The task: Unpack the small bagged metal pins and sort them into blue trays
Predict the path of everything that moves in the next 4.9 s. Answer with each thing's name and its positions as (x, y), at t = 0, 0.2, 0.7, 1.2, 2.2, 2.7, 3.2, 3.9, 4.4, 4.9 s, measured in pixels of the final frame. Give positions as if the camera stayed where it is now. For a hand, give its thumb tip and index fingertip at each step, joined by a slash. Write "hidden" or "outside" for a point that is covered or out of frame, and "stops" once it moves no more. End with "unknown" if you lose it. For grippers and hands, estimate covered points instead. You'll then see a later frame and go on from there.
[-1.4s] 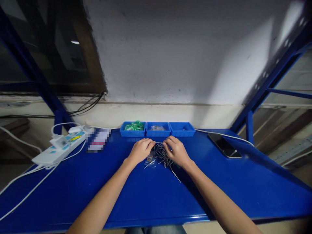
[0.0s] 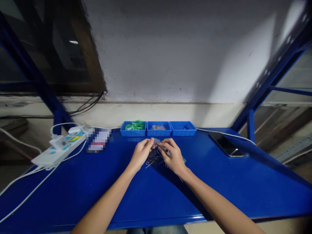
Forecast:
small clear plastic bag: (156, 143) (158, 142) (157, 146) (158, 144) (159, 146) (155, 147) (159, 143) (158, 120) hidden hidden
small clear plastic bag: (153, 163) (153, 163) (153, 163) (153, 163) (153, 163) (153, 163) (152, 160) (151, 156) (150, 153) (152, 147)
left hand: (152, 139)/(155, 146) (155, 143)/(156, 144) (152, 139)/(158, 146) (155, 142)/(157, 140) (156, 150)/(161, 152) (153, 141)/(153, 141) (156, 149)/(161, 151) (150, 155)/(151, 154) (149, 154)/(149, 150) (147, 147)/(148, 149)
right hand: (161, 147)/(157, 146) (162, 142)/(158, 147) (162, 146)/(161, 145) (162, 142)/(162, 142) (159, 143)/(159, 149) (162, 146)/(157, 145) (161, 142)/(159, 148) (166, 123)/(162, 120) unknown

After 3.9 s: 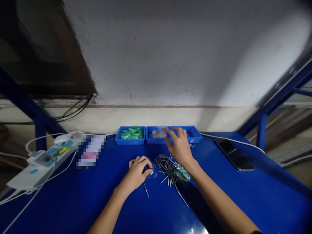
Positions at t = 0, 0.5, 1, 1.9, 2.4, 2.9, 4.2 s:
small clear plastic bag: (152, 172) (151, 168) (153, 164) (155, 162) (189, 142) hidden hidden
pile of metal pins: (167, 168) (167, 168) (167, 168) (167, 168) (167, 168) hidden (171, 174)
thin metal pin: (146, 190) hidden hidden hidden (139, 179) (151, 166) hidden
left hand: (151, 171)/(152, 170) (150, 170)/(150, 163) (148, 164)/(149, 167) (150, 163)/(154, 161) (136, 177)/(137, 168) (147, 166)/(148, 168) (171, 183)/(167, 158)

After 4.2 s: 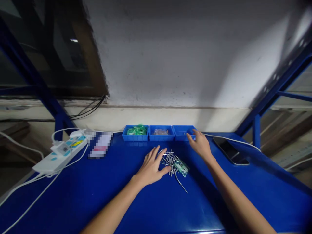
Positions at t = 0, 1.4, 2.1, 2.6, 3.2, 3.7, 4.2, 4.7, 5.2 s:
green-tinted bag of pins: (181, 167) (166, 156) (165, 154) (164, 157) (165, 155) (128, 124) hidden hidden hidden
pile of metal pins: (170, 162) (160, 162) (157, 165) stops
left hand: (170, 169)/(167, 150) (163, 162)/(161, 146) (160, 156)/(163, 154) (160, 151)/(163, 157) (166, 160)/(169, 162) (129, 127)/(127, 126) (131, 130)/(128, 130) (152, 154)/(150, 151) (152, 153)/(152, 156)
right hand: (188, 134)/(191, 130) (170, 158)/(169, 154) (167, 160)/(165, 158) (172, 162)/(164, 157) (170, 158)/(165, 154) (168, 164)/(162, 156) (166, 166)/(162, 159) stops

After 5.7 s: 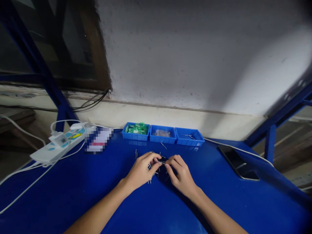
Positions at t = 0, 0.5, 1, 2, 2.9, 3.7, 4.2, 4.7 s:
thin metal pin: hidden hidden hidden (138, 159) (160, 164) (193, 141) hidden hidden
thin metal pin: hidden hidden hidden hidden hidden (135, 161) (155, 166) (157, 163)
left hand: (159, 162)/(160, 161) (159, 163)/(160, 164) (157, 162)/(154, 172) (133, 156)/(134, 159) (155, 162)/(156, 164) (131, 159)/(133, 160) (152, 163)/(154, 163) (152, 162)/(153, 164)
right hand: (167, 166)/(165, 167) (168, 166)/(166, 167) (168, 168)/(165, 168) (175, 156)/(174, 151) (164, 167)/(163, 167) (199, 141)/(205, 137) (158, 170)/(156, 167) (163, 166)/(162, 167)

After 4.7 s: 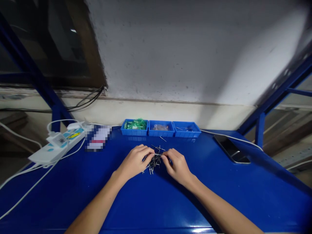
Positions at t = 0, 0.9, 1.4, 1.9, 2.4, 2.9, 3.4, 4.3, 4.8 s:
thin metal pin: (158, 155) (190, 132) hidden hidden hidden hidden hidden hidden hidden
thin metal pin: hidden (147, 150) (155, 154) (159, 154) (188, 142) hidden hidden hidden hidden
thin metal pin: hidden hidden hidden hidden hidden hidden hidden (145, 155) (153, 152)
left hand: (153, 153)/(154, 156) (144, 149)/(145, 151) (150, 151)/(152, 155) (155, 153)/(156, 155) (147, 148)/(148, 149) (150, 150)/(151, 153) (151, 150)/(152, 153) (142, 153)/(141, 156) (150, 149)/(150, 155)
right hand: (163, 157)/(162, 158) (188, 137)/(192, 131) (160, 158)/(157, 154) (162, 155)/(161, 157) (193, 144)/(191, 144) (161, 153)/(160, 147) (160, 154)/(160, 154) (185, 137)/(188, 133) (156, 156)/(156, 156)

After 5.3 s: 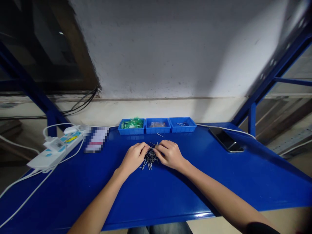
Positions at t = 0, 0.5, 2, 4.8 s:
thin metal pin: (152, 148) (171, 134) hidden hidden
left hand: (147, 146)/(148, 151) (142, 153)/(143, 155) (144, 156)/(145, 157) (145, 144)/(144, 152)
right hand: (157, 149)/(157, 150) (173, 136)/(173, 134) (186, 125)/(187, 123) (154, 176)/(149, 168)

